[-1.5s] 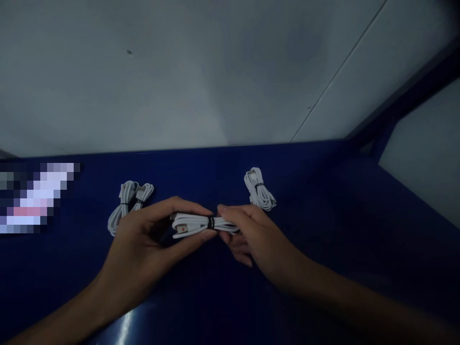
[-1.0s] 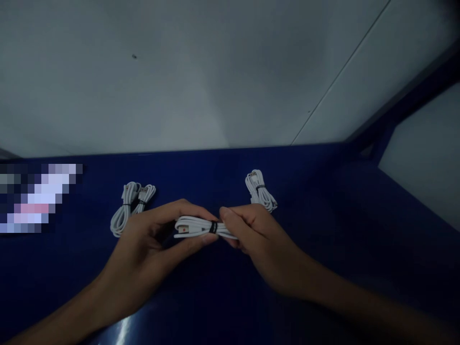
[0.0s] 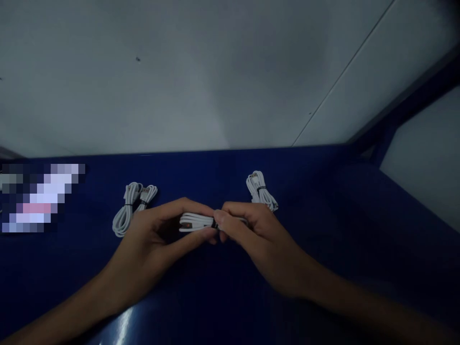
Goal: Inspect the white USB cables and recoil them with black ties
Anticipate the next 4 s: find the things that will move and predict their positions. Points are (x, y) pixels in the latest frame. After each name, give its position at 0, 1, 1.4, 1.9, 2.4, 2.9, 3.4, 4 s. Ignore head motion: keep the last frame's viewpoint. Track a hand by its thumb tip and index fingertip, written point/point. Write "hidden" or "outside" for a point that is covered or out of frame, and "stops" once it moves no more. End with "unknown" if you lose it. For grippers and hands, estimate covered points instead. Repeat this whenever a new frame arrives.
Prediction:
left hand: (217, 231)/(223, 216) (219, 232)/(218, 232) (217, 235)/(220, 226) (217, 232)/(221, 225) (215, 236)/(219, 230) (213, 231)/(213, 230) (212, 231)/(216, 229) (211, 226)/(213, 211)
right hand: (212, 211)/(221, 246) (203, 230)/(226, 251) (207, 220)/(222, 247) (205, 216)/(222, 248) (204, 223)/(219, 251) (210, 208)/(219, 250) (210, 209)/(217, 251) (216, 212)/(223, 240)

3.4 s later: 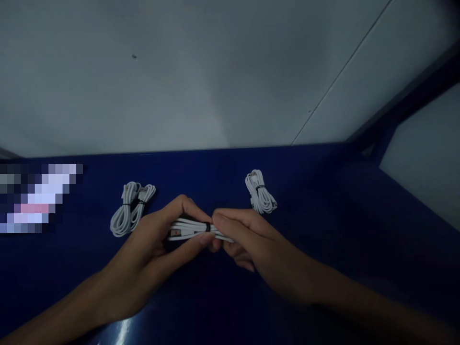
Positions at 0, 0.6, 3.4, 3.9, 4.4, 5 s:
coiled white USB cable with black tie: (204, 229) (207, 220) (213, 233) (204, 223) (200, 244) (211, 215)
left hand: (210, 233)/(214, 231) (209, 227)/(211, 212) unknown
right hand: (208, 210)/(215, 253) (214, 214)/(221, 242) (200, 223)/(207, 226) (198, 221)/(208, 229) (186, 241)/(198, 235) (200, 212)/(206, 219)

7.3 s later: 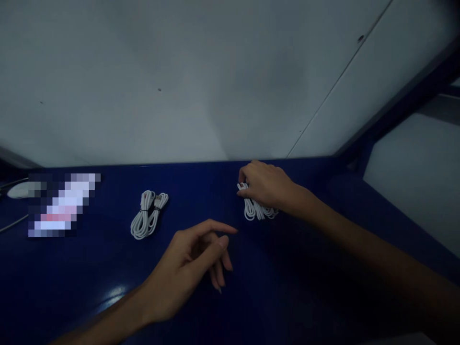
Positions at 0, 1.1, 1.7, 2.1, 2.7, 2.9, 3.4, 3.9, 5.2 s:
white USB cable: (142, 214) (149, 202) (167, 186) (219, 230) (223, 222) (223, 227) (218, 228) (223, 231) (221, 223)
black twist tie: (144, 210) hidden hidden hidden (222, 223) (220, 224) (217, 227) hidden (221, 223)
left hand: (232, 235)/(238, 235) (155, 194)/(139, 189) (183, 191)/(177, 177) (229, 222)/(230, 208) (234, 233)/(232, 229) (233, 242)/(228, 232) (232, 238)/(228, 219) (238, 244)/(232, 219) (232, 234)/(227, 219)

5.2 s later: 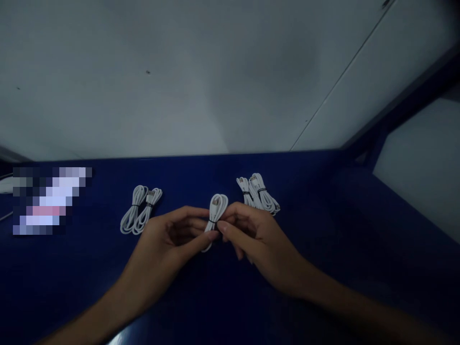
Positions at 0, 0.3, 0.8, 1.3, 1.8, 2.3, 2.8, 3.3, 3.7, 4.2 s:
black twist tie: (213, 221) (211, 219) (218, 227) (218, 226) (221, 220) (220, 223) (223, 226) (223, 228) (220, 220) (219, 222)
left hand: (221, 237)/(217, 218) (220, 228)/(217, 217) (219, 231)/(214, 232) (217, 225)/(230, 225) (215, 225)/(221, 214) (216, 228)/(216, 229) (216, 234)/(219, 235) (216, 233)/(219, 229) (214, 228)/(216, 226) (214, 229)/(220, 219)
right hand: (216, 223)/(213, 232) (220, 220)/(214, 230) (216, 230)/(217, 239) (215, 226)/(221, 239) (222, 218)/(223, 230) (226, 223)/(225, 230) (225, 227)/(227, 231) (225, 222)/(232, 232) (224, 222)/(228, 229) (233, 221)/(225, 226)

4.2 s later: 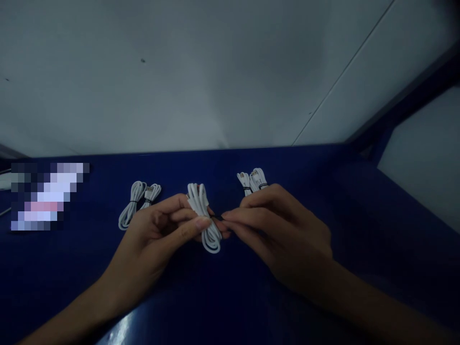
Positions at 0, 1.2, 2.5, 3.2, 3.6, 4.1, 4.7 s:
white USB cable: (204, 218) (206, 225) (201, 209) (201, 213) (200, 214) (197, 211) (203, 213)
left hand: (212, 225)/(219, 215) (213, 224)/(220, 224) (204, 219)/(209, 215) (211, 218)/(208, 225) (207, 221)/(212, 220) (206, 220)/(209, 218) (212, 218)/(215, 207)
right hand: (233, 216)/(224, 222) (220, 221)/(229, 235) (219, 220)/(218, 230) (226, 216)/(220, 218) (225, 207)/(219, 218) (226, 205)/(216, 219) (225, 213)/(222, 220)

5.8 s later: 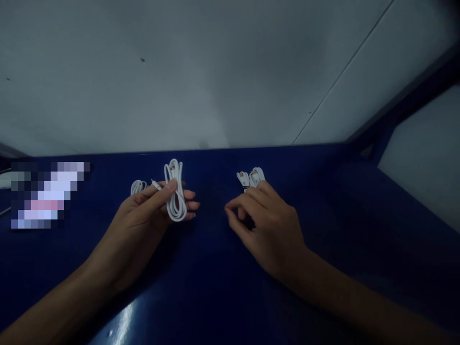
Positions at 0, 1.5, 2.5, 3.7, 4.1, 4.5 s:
white USB cable: (174, 192) (200, 215) (199, 213) (200, 209) (201, 207) (200, 216)
left hand: (180, 181)/(188, 189) (204, 210)/(215, 208) (202, 212)/(203, 207) (189, 200)/(199, 190) (183, 193)/(192, 186) (189, 204)/(201, 220)
right hand: (233, 207)/(230, 215) (211, 203)/(205, 209) (218, 213)/(227, 223) (213, 203)/(206, 207) (220, 194)/(219, 217) (209, 203)/(194, 225)

